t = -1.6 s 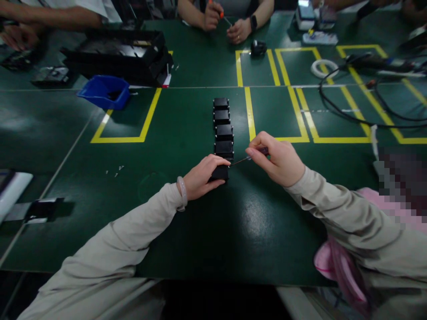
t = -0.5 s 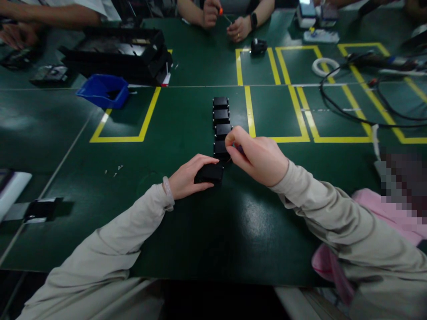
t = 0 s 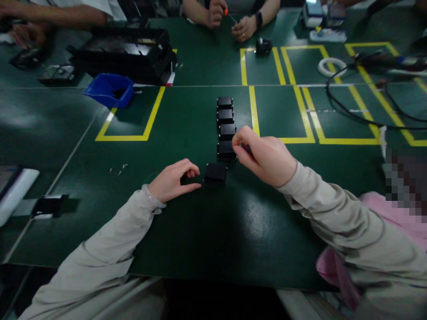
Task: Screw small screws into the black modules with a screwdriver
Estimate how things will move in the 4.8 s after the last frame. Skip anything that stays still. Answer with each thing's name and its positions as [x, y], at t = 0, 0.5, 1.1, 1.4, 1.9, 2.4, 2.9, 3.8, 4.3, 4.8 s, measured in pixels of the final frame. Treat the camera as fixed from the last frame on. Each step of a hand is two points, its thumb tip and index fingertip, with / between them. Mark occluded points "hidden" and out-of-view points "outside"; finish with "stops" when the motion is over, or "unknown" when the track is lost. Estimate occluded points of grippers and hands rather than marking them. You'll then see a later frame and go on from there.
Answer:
left hand: [201, 185]/[198, 175] [201, 182]/[201, 181] [198, 180]/[199, 178] [197, 176]/[198, 177] [200, 172]/[202, 171] [203, 175]/[204, 173] [202, 177]/[203, 175] [203, 181]/[206, 179] [204, 183]/[205, 181] [208, 183]/[206, 171]

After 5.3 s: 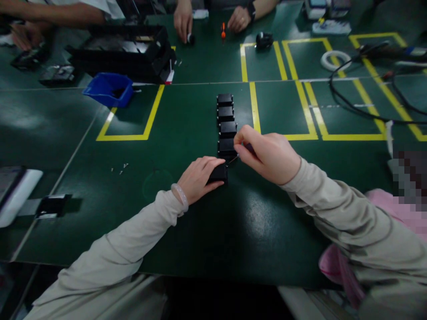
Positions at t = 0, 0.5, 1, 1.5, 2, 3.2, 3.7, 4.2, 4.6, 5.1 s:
left hand: [223, 182]/[224, 161] [225, 178]/[228, 161] [225, 178]/[228, 160] [225, 178]/[228, 160] [225, 178]/[228, 159] [225, 178]/[229, 160] [224, 178]/[228, 161] [224, 178]/[229, 160] [223, 179]/[228, 160] [232, 170]/[229, 162]

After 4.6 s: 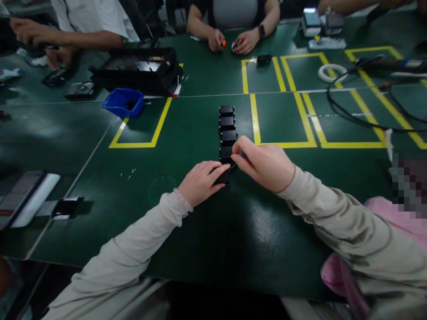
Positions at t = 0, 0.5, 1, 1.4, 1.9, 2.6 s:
left hand: [224, 185]/[228, 167] [232, 176]/[229, 168] [228, 169]/[226, 166] [229, 169]/[224, 168] [226, 169]/[224, 166] [63, 203]/[55, 208]
right hand: [233, 156]/[235, 154] [237, 155]/[233, 149] [235, 155]/[233, 150] [231, 157]/[232, 150] [240, 149]/[237, 146] [241, 152]/[238, 150]

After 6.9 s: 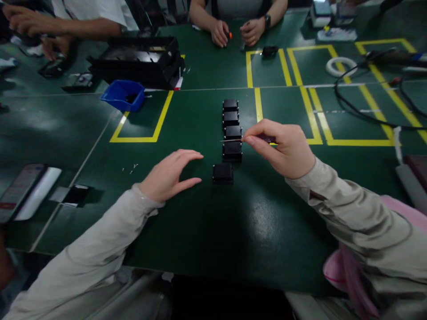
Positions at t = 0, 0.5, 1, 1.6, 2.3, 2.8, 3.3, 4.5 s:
small screwdriver with purple handle: [251, 140] [261, 176] [263, 172] [276, 159] [277, 154] [276, 155] [277, 149] [260, 158]
black rectangular module: [223, 173] [223, 174] [229, 174] [233, 173] stops
left hand: [203, 180]/[204, 158] [218, 189]/[219, 163] [220, 193]/[222, 167] [214, 175]/[233, 166] [222, 174]/[240, 166] [226, 179]/[236, 164] [231, 180]/[239, 162] [234, 178]/[238, 162]
right hand: [247, 140]/[244, 144] [254, 176]/[255, 180] [258, 172]/[258, 174] [278, 151]/[276, 159] [283, 140]/[281, 149] [281, 141]/[281, 150] [285, 138]/[279, 145] [247, 157]/[252, 164]

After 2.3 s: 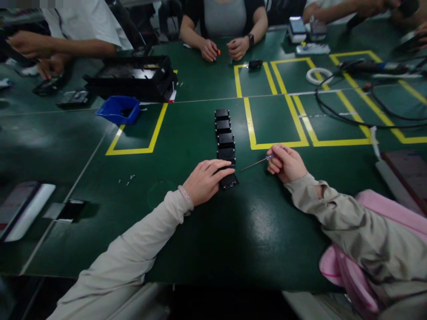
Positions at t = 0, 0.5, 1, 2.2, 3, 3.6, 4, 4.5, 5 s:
small screwdriver with purple handle: [268, 158] [267, 159] [267, 153] [250, 162] [247, 173] [246, 170] [245, 171] [245, 173] [246, 169]
left hand: [218, 180]/[234, 171] [222, 185]/[230, 169] [226, 185]/[233, 167] stops
right hand: [271, 144]/[271, 153] [270, 145]/[271, 154] [273, 143]/[269, 149] [238, 162]/[244, 168] [237, 173]/[237, 174] [238, 169]/[242, 172] [237, 170]/[241, 171] [238, 172]/[241, 173] [242, 167]/[238, 168]

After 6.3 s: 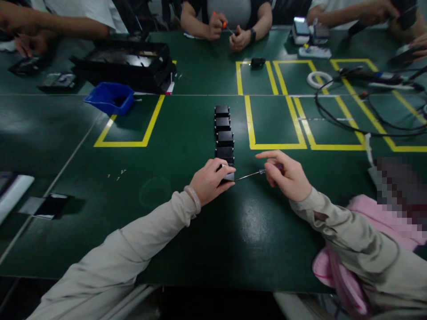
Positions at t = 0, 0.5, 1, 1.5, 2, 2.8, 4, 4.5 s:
right hand: [265, 164]/[257, 158] [262, 163]/[256, 164] [264, 162]/[257, 164] [263, 166]/[255, 167] [263, 168]/[253, 166] [263, 170]/[255, 173] [263, 167]/[259, 166] [264, 164]/[260, 165]

